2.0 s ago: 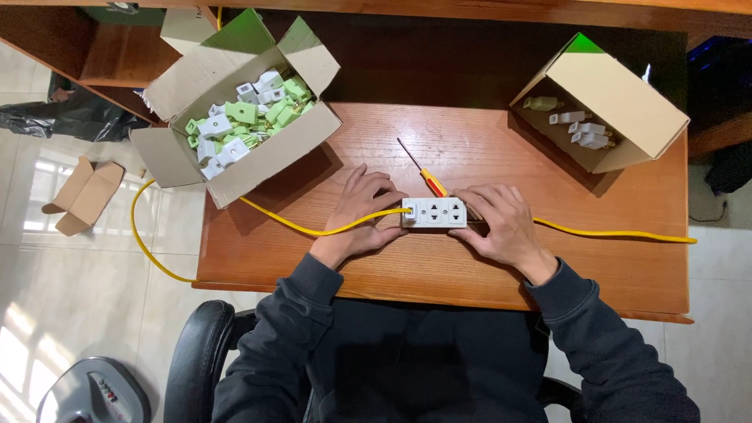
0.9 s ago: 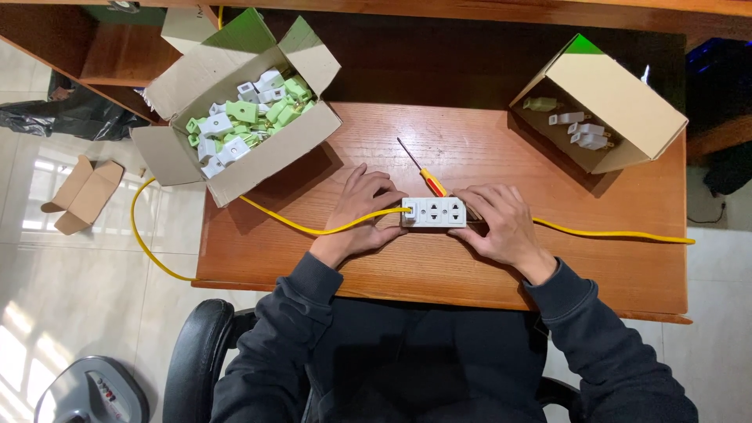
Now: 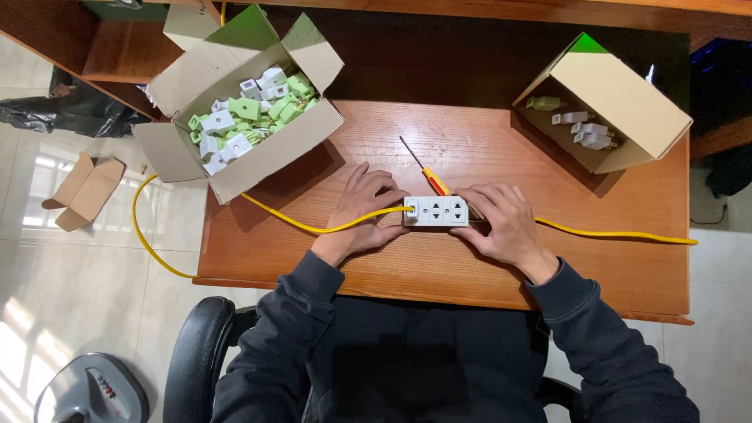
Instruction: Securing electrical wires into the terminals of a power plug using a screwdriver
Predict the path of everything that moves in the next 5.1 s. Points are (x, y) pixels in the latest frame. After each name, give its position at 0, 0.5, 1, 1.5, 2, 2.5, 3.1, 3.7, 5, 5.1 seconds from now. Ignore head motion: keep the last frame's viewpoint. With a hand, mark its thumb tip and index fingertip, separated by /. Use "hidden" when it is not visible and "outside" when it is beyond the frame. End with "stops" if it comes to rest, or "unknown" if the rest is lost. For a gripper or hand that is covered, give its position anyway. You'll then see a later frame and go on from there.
white plug with yellow cable: (411, 211) (411, 211) (413, 212) (451, 202) (440, 210) stops
right hand: (451, 229)/(456, 193) (427, 239)/(436, 197) (403, 221)/(408, 204) (442, 211)/(447, 194) (430, 218)/(437, 202) (429, 246)/(439, 189) (452, 233)/(459, 195) stops

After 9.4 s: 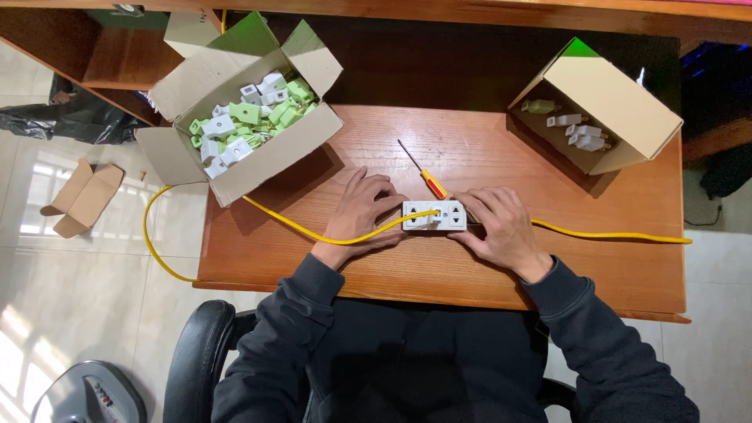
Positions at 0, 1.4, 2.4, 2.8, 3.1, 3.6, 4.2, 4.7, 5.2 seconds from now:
white power strip: (435, 215) (435, 214) (435, 214) (436, 214) (443, 215) (448, 216) (445, 217) (438, 214) (537, 191)
white plug with yellow cable: (435, 216) (435, 216) (435, 216) (435, 216) (437, 210) (444, 213) (441, 211) (441, 200) (374, 220)
left hand: (407, 236)/(405, 200) (407, 235)/(405, 201) (415, 248)/(403, 204) (432, 245)/(422, 195) (445, 223)/(447, 199) (453, 222)/(450, 205) (452, 220)/(449, 204) (450, 209)/(453, 189) (372, 232)/(372, 221)
right hand: (450, 233)/(456, 196) (450, 233)/(456, 196) (449, 234)/(455, 196) (451, 233)/(456, 197) (450, 235)/(455, 197) (449, 234)/(458, 201) (449, 233)/(459, 204) (448, 233)/(460, 202) (545, 217)/(569, 187)

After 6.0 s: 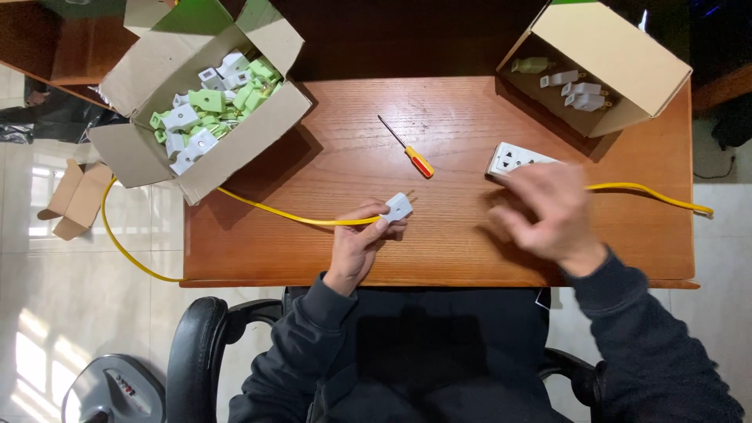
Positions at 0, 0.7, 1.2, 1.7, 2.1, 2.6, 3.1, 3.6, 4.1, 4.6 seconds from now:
white plug with yellow cable: (397, 208) (426, 197) (397, 178) (381, 164) (380, 162) (392, 168) (403, 175) (406, 179) stops
red and yellow screwdriver: (409, 149) (409, 149) (406, 151) (418, 156) (441, 182) (434, 180) (442, 188) stops
left hand: (386, 223)/(389, 210) (417, 230)/(406, 195) (394, 191)/(391, 179) (382, 180)/(379, 161) (382, 175)/(381, 171) (398, 183)/(392, 172) (405, 189)/(403, 181) (405, 193)/(403, 185) (406, 196)/(405, 189) (409, 198)/(408, 189)
right hand: (493, 211)/(500, 175) (425, 192)/(415, 177) (413, 185)/(415, 167) (431, 174)/(428, 151) (457, 190)/(454, 177) (448, 194)/(446, 176) (441, 196)/(440, 187) (445, 191)/(446, 183) (441, 205)/(443, 180) (441, 201)/(428, 173)

